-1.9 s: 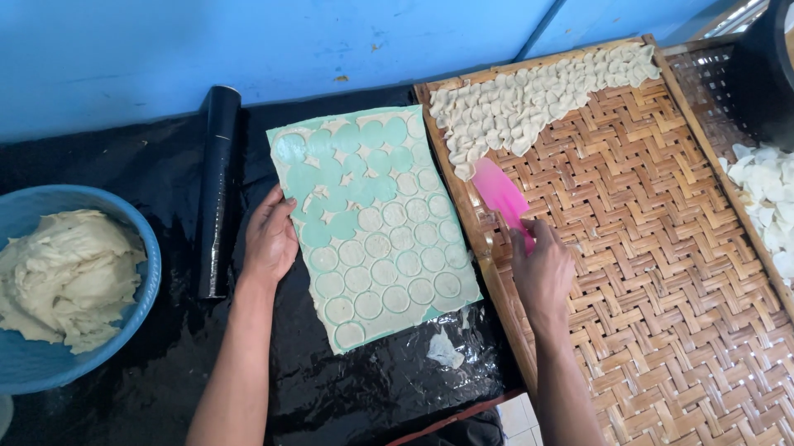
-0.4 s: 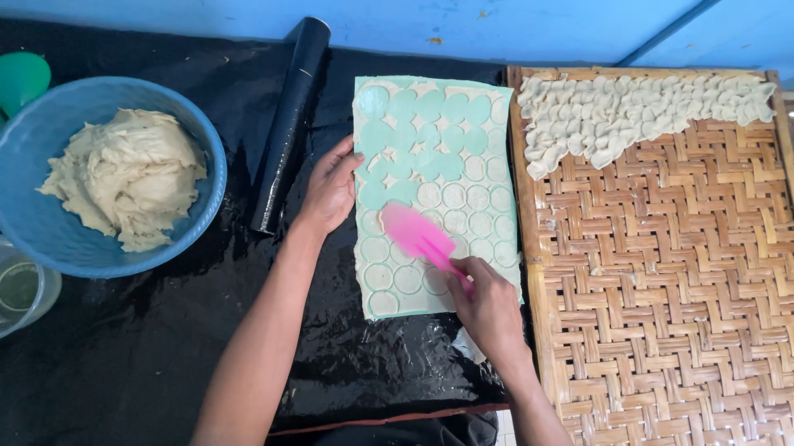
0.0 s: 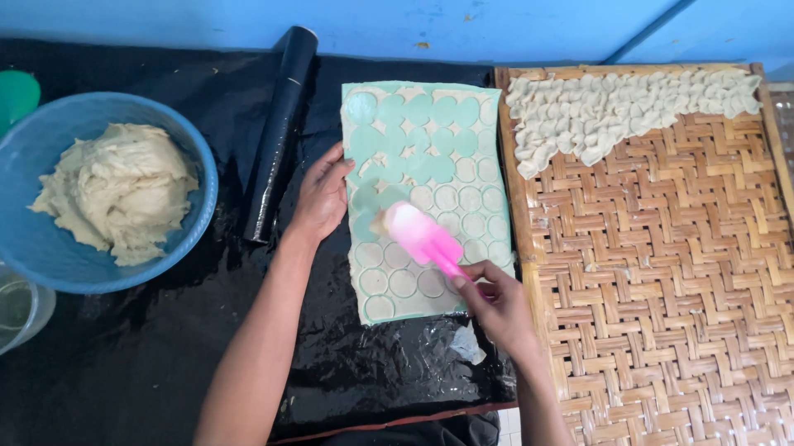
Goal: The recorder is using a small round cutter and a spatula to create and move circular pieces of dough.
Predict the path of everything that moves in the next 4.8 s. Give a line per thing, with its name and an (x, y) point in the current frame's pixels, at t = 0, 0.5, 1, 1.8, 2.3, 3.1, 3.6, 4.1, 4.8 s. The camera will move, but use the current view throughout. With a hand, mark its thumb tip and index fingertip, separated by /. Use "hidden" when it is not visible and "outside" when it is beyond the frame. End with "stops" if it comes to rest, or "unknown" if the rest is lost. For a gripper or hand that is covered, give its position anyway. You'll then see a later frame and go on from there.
pink spatula: (428, 242) (574, 213) (565, 216) (459, 242) (452, 242) (501, 222) (570, 201) (590, 207) (477, 224)
round dough piece: (398, 219) (553, 182) (531, 180) (531, 180) (531, 180) (531, 180) hidden hidden hidden
round dough piece: (398, 227) (398, 227) (398, 227) (398, 227) (398, 227) (479, 196) (558, 171) (543, 175) (543, 175)
right hand: (456, 283)/(458, 281) (579, 250)/(588, 252) (574, 252)/(583, 252) (484, 277)/(492, 271) (474, 275)/(484, 272) (518, 268)/(518, 266) (576, 241)/(580, 242) (590, 245)/(602, 250) (495, 260)/(505, 255)

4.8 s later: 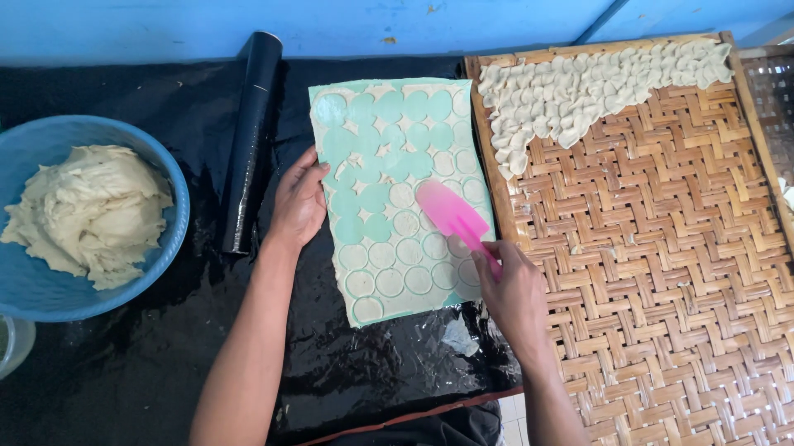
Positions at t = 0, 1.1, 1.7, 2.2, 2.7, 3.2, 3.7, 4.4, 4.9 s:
pink spatula: (457, 218) (508, 197) (561, 182) (563, 182) (461, 232) (452, 237) (473, 221) (570, 171) (584, 176)
round dough piece: (402, 196) (489, 166) (541, 151) (529, 153) (529, 153) hidden hidden hidden hidden
round dough piece: (406, 223) (406, 223) (406, 223) (406, 223) (406, 223) (406, 223) (438, 194) (557, 141) (563, 137)
left hand: (327, 164)/(339, 138) (327, 165)/(339, 141) (327, 166)/(338, 140) (325, 165)/(338, 139) (325, 167)/(336, 141) (327, 164)/(339, 139) (323, 162)/(332, 138) (337, 142)/(350, 121) (336, 142)/(348, 120)
right hand: (477, 253)/(487, 247) (521, 239)/(519, 238) (568, 217)/(574, 220) (573, 221)/(582, 224) (485, 265)/(498, 259) (479, 267)/(488, 258) (495, 265)/(495, 259) (574, 205)/(578, 208) (586, 214)/(597, 218)

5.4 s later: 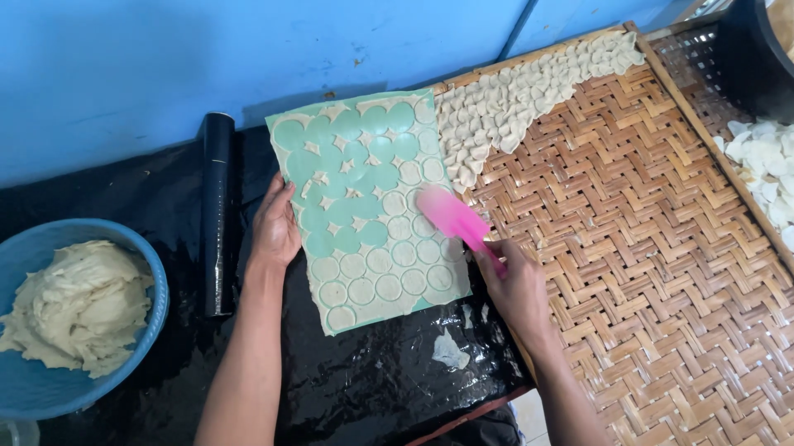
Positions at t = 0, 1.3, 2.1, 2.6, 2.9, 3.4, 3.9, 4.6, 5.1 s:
pink spatula: (458, 221) (475, 196) (532, 174) (490, 203) (452, 236) (450, 240) (436, 243) (529, 183) (528, 185)
round dough piece: (395, 203) (452, 171) (508, 148) hidden hidden hidden hidden hidden hidden
round dough piece: (399, 228) (399, 228) (399, 228) (399, 228) (399, 228) (399, 228) (400, 231) (510, 157) (505, 157)
right hand: (480, 251)/(488, 247) (494, 235)/(494, 234) (540, 203)/(550, 204) (517, 233)/(523, 234) (477, 269)/(486, 263) (473, 271)/(483, 264) (466, 273)/(473, 265) (543, 219)/(546, 220) (539, 216)/(547, 217)

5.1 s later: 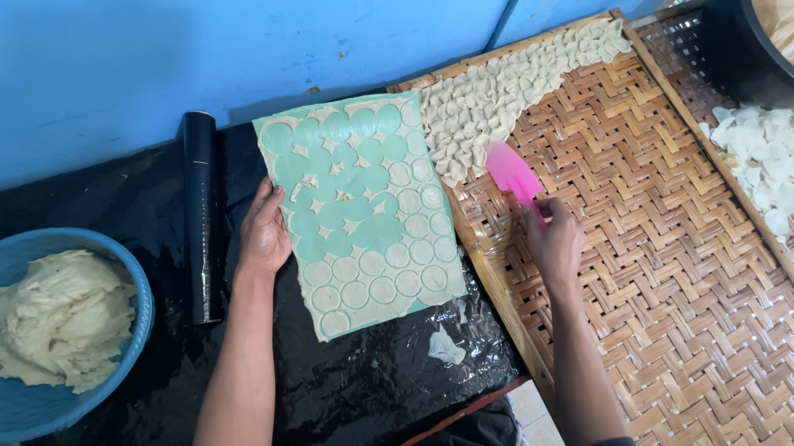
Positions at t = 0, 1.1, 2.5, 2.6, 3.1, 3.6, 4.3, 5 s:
pink spatula: (516, 177) (459, 238) (526, 177) (528, 176) (462, 217) (453, 218) (493, 197) (535, 178)
round dough piece: (409, 201) (409, 201) (409, 201) (409, 201) (409, 201) (409, 201) (470, 171) (500, 152)
right hand: (527, 209)/(535, 209) (484, 269)/(493, 260) (538, 208)/(548, 207) (538, 208)/(549, 208) (486, 251)/(495, 247) (473, 248)/(484, 247) (507, 238)/(511, 236) (542, 208)/(553, 211)

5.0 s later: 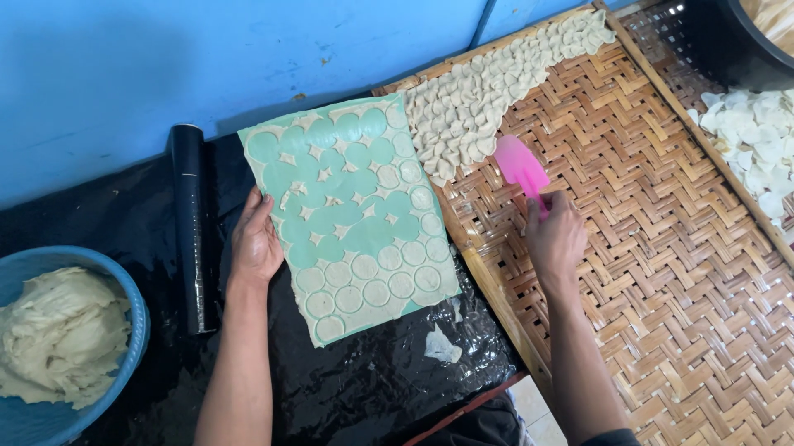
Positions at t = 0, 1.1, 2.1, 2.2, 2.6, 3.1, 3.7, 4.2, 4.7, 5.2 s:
pink spatula: (524, 168) (441, 179) (515, 158) (525, 154) (528, 159) (476, 187) (471, 203) (462, 205) (503, 170) (528, 144)
round dough piece: (388, 176) (388, 176) (502, 135) (507, 129) (497, 134) hidden hidden hidden hidden hidden
round dough piece: (422, 198) (422, 198) (422, 198) (422, 198) (422, 198) (422, 198) (422, 198) (422, 198) (481, 148) (508, 123)
left hand: (269, 197)/(275, 173) (272, 179)/(280, 155) stops
right hand: (532, 199)/(544, 201) (460, 212)/(471, 207) (525, 197)/(527, 200) (534, 190)/(540, 194) (536, 190)/(543, 194) (498, 220)/(506, 218) (489, 235)/(499, 233) (484, 236)/(495, 233) (517, 213)/(516, 216) (536, 175)/(544, 178)

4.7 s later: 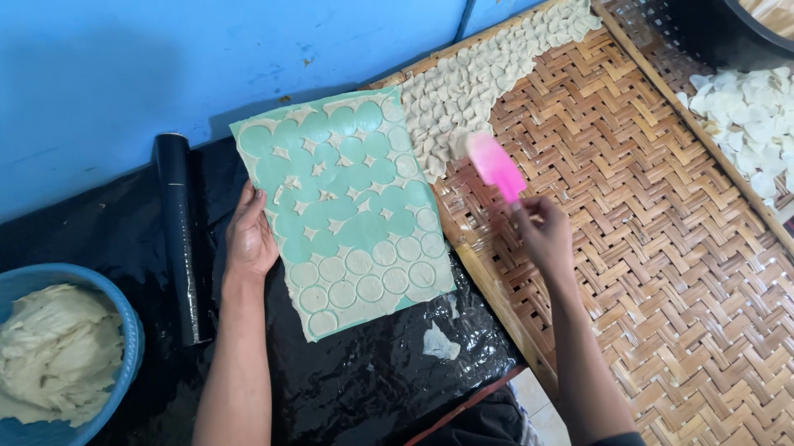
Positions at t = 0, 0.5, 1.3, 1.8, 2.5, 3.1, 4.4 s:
pink spatula: (496, 167) (520, 139) (455, 183) (450, 179) (453, 165) (524, 126) (447, 167)
round dough piece: (473, 145) (500, 117) hidden hidden hidden hidden hidden
round dough piece: (406, 166) (406, 166) (406, 166) (406, 166) (426, 145) (506, 105) hidden
right hand: (512, 210)/(511, 212) (530, 170)/(538, 172) (477, 218)/(485, 212) (469, 212)/(479, 211) (480, 204)/(479, 205) (535, 156)/(541, 160) (467, 197)/(479, 196)

